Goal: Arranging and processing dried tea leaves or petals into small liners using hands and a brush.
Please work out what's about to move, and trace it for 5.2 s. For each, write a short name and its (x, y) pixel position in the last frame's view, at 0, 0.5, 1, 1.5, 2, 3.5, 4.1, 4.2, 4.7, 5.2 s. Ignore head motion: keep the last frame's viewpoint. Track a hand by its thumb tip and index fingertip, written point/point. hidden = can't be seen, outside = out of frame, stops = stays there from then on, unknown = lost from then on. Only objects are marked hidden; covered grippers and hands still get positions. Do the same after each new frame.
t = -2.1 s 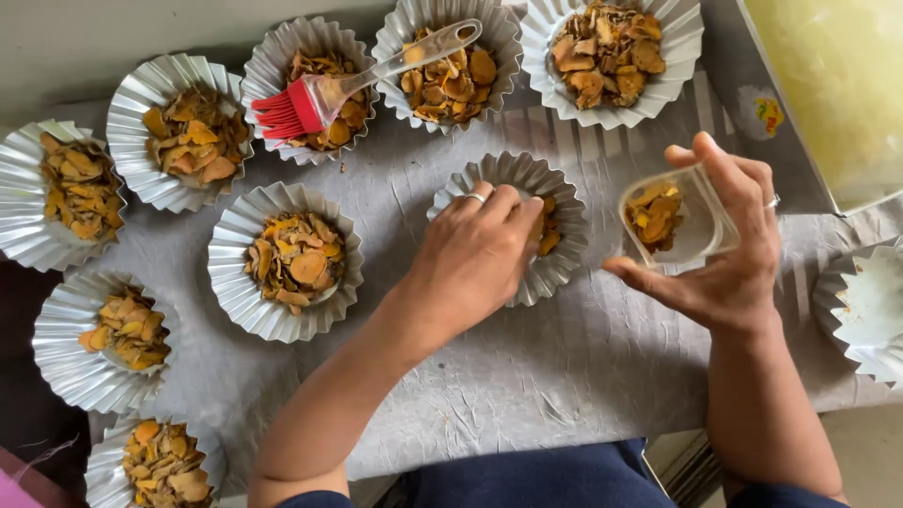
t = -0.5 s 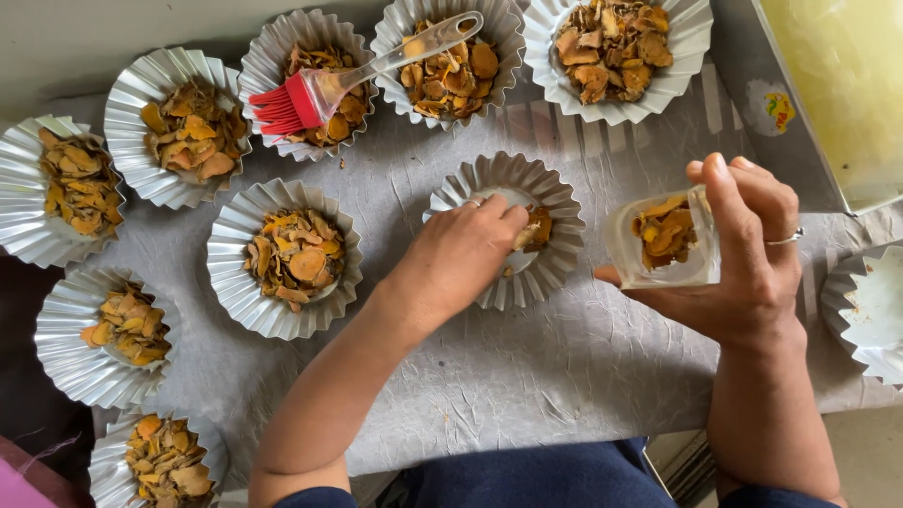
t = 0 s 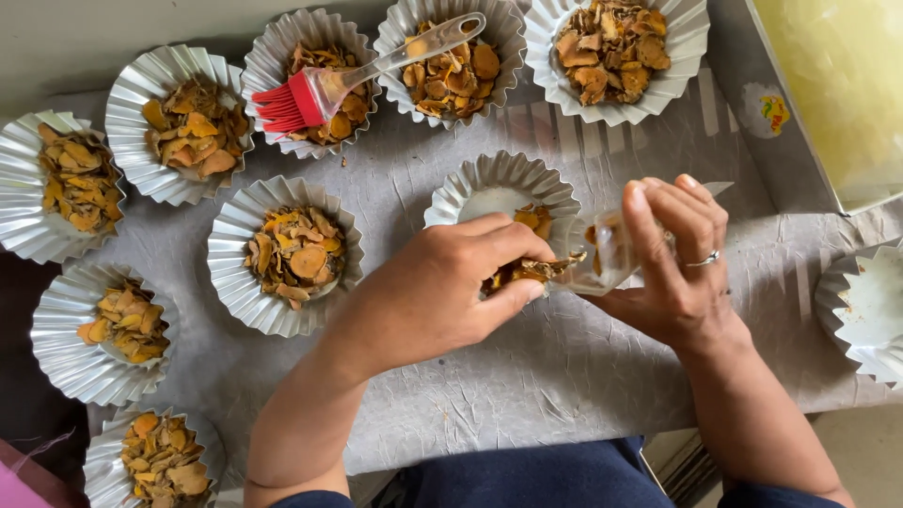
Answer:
clear plastic zip bag: (610, 251) (607, 240) (679, 230) (669, 218) (653, 235) (636, 248) stops
bunch of dried orange slices: (525, 271) (571, 246) (654, 238) (655, 221) (649, 229) (625, 247) (634, 239) (632, 239) stops
left hand: (539, 294)/(552, 261) (569, 257)/(583, 200) (537, 258)/(572, 214) (485, 260)/(528, 217) (468, 252)/(490, 237) (469, 250)/(480, 249) (475, 244)/(484, 247) (466, 246)/(481, 245) (550, 247)/(513, 221) (479, 244)/(514, 223)
right hand: (556, 263)/(634, 195) (552, 266)/(625, 190) (604, 280)/(728, 156) (604, 269)/(710, 146) (587, 274)/(693, 166) (570, 286)/(678, 188) (577, 277)/(690, 182) (578, 278)/(685, 182) stops

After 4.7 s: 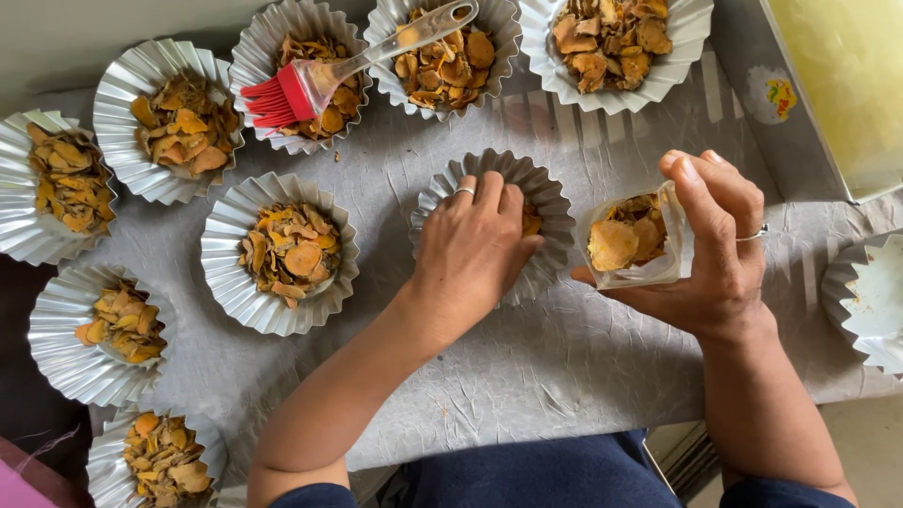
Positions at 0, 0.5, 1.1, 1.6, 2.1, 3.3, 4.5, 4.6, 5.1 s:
clear plastic zip bag: (635, 237) (631, 241) (598, 245) (644, 235) (644, 234) (622, 243) (624, 247) stops
bunch of dried orange slices: (626, 234) (623, 238) (578, 251) (633, 234) (638, 230) (615, 238) stops
left hand: (546, 240)/(508, 215) (475, 238)/(509, 216) (547, 281)/(550, 243) (516, 229)/(537, 205) (480, 232)/(506, 235) (468, 242)/(460, 266) (503, 227)/(517, 241) (497, 229)/(519, 230) (491, 242)/(512, 240)
right hand: (570, 277)/(679, 173) (568, 279)/(676, 175) (555, 272)/(626, 186) (591, 288)/(687, 167) (579, 275)/(696, 166) (566, 282)/(660, 179) (573, 290)/(662, 184) stops

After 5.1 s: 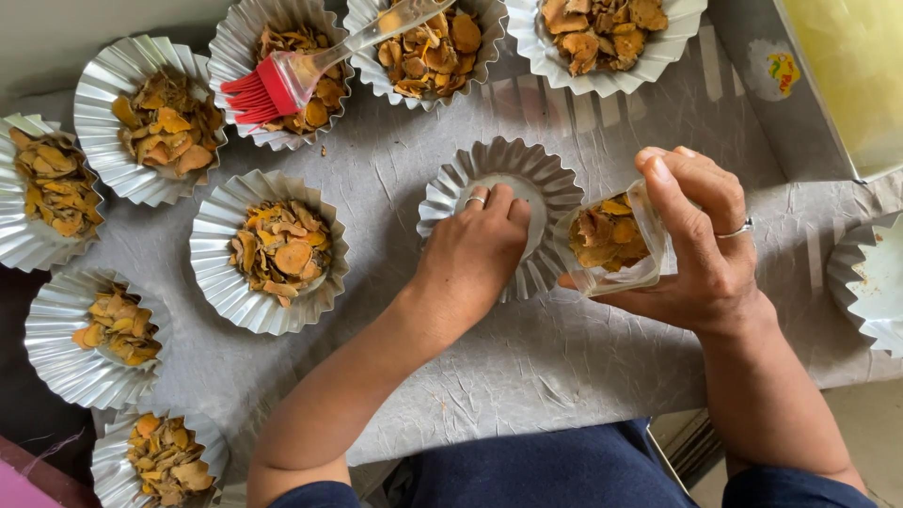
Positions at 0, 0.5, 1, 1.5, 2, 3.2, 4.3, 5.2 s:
bunch of dried orange slices: (608, 234) (606, 234) (588, 246) (600, 234) (600, 234) (600, 236) (591, 237) (607, 232)
left hand: (484, 233)/(504, 231) (481, 210)/(497, 227) (564, 262)/(577, 240) (460, 213)/(479, 234) (462, 213)/(464, 238) (466, 197)/(485, 232) (559, 233)/(543, 231) (511, 184)/(504, 195)
right hand: (562, 283)/(652, 173) (563, 282)/(647, 171) (546, 275)/(606, 176) (553, 283)/(638, 165) (556, 284)/(640, 170) (554, 283)/(641, 172) (551, 276)/(625, 170) (562, 280)/(650, 168)

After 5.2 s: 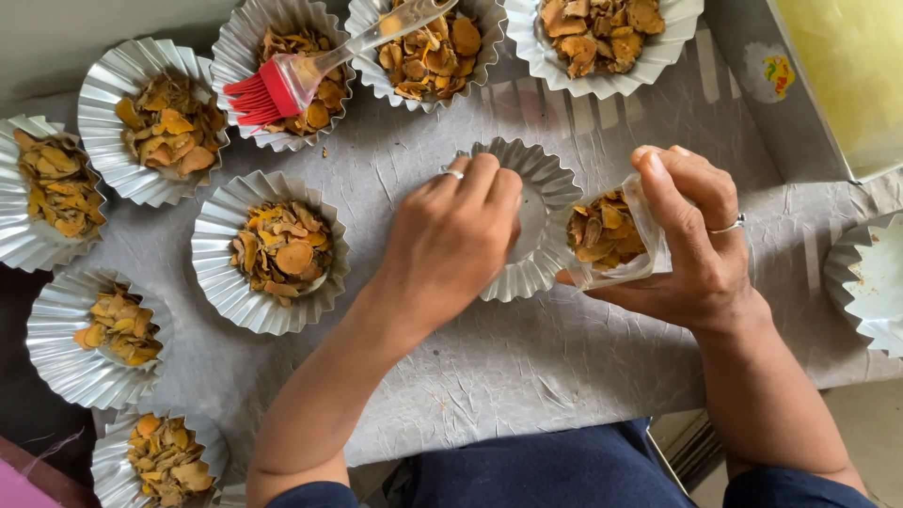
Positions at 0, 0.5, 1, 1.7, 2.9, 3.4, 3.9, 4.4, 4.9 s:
clear plastic zip bag: (615, 234) (620, 243) (607, 246) (588, 155) (583, 157) (610, 252) (603, 270) (602, 268) (597, 286)
bunch of dried orange slices: (605, 231) (613, 243) (604, 251) (587, 174) (589, 175) (600, 253) (600, 281) (606, 287) (589, 313)
left hand: (510, 184)/(503, 196) (613, 326)/(572, 227) (614, 302)/(603, 219) (521, 236)/(512, 167) (529, 235)/(522, 186) (565, 309)/(560, 286) (570, 306)/(573, 297) (577, 300)/(591, 285) (582, 280)/(563, 286)
right hand: (561, 279)/(647, 168) (555, 285)/(666, 170) (591, 226)/(638, 181) (722, 168)/(737, 113) (672, 187)/(668, 191) (733, 261)/(771, 136) (614, 291)/(591, 240) (638, 258)/(594, 231) (600, 281)/(589, 267)

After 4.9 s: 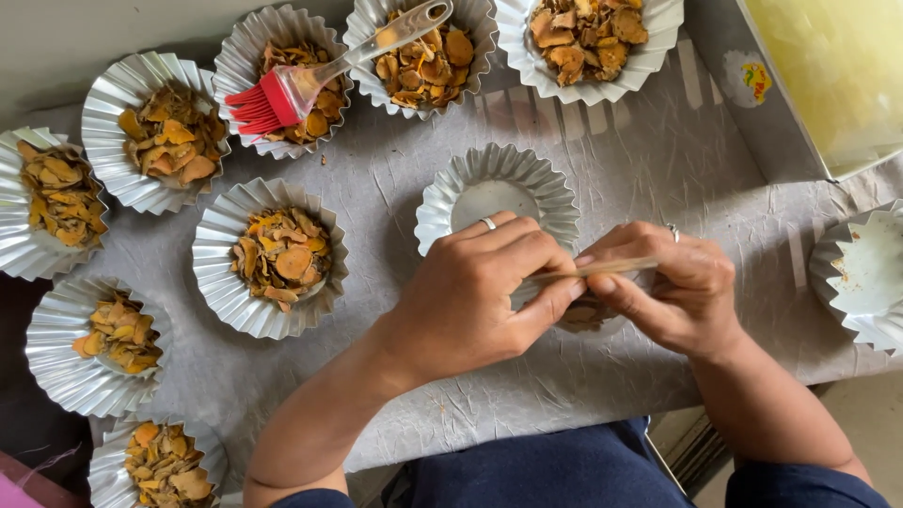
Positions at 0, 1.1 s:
clear plastic zip bag: (593, 285) (692, 396)
left hand: (577, 279)/(559, 284) (607, 397)/(562, 393)
right hand: (595, 280)/(584, 268) (757, 420)/(695, 356)

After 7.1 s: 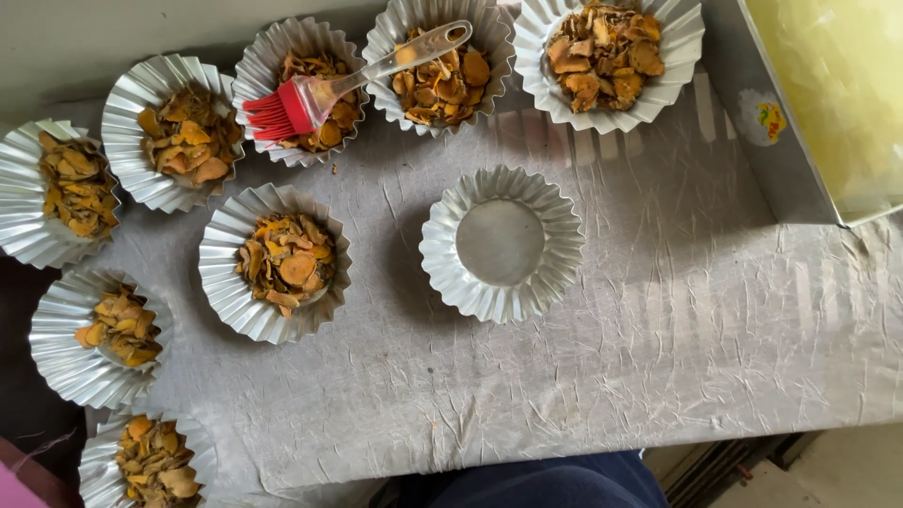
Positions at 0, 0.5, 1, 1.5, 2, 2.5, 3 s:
fluted metal tin: (502, 244) (516, 236) (664, 216) (650, 210) (644, 215) stops
fluted metal tin of dried slices: (275, 262) (275, 262) (275, 255) (474, 260) stops
fluted metal tin of dried slices: (144, 463) (144, 463) (144, 463) (144, 463) (142, 474) (291, 381) (232, 280)
empty fluted metal tin: (502, 241) (516, 233) (665, 214) (652, 208) (645, 212) stops

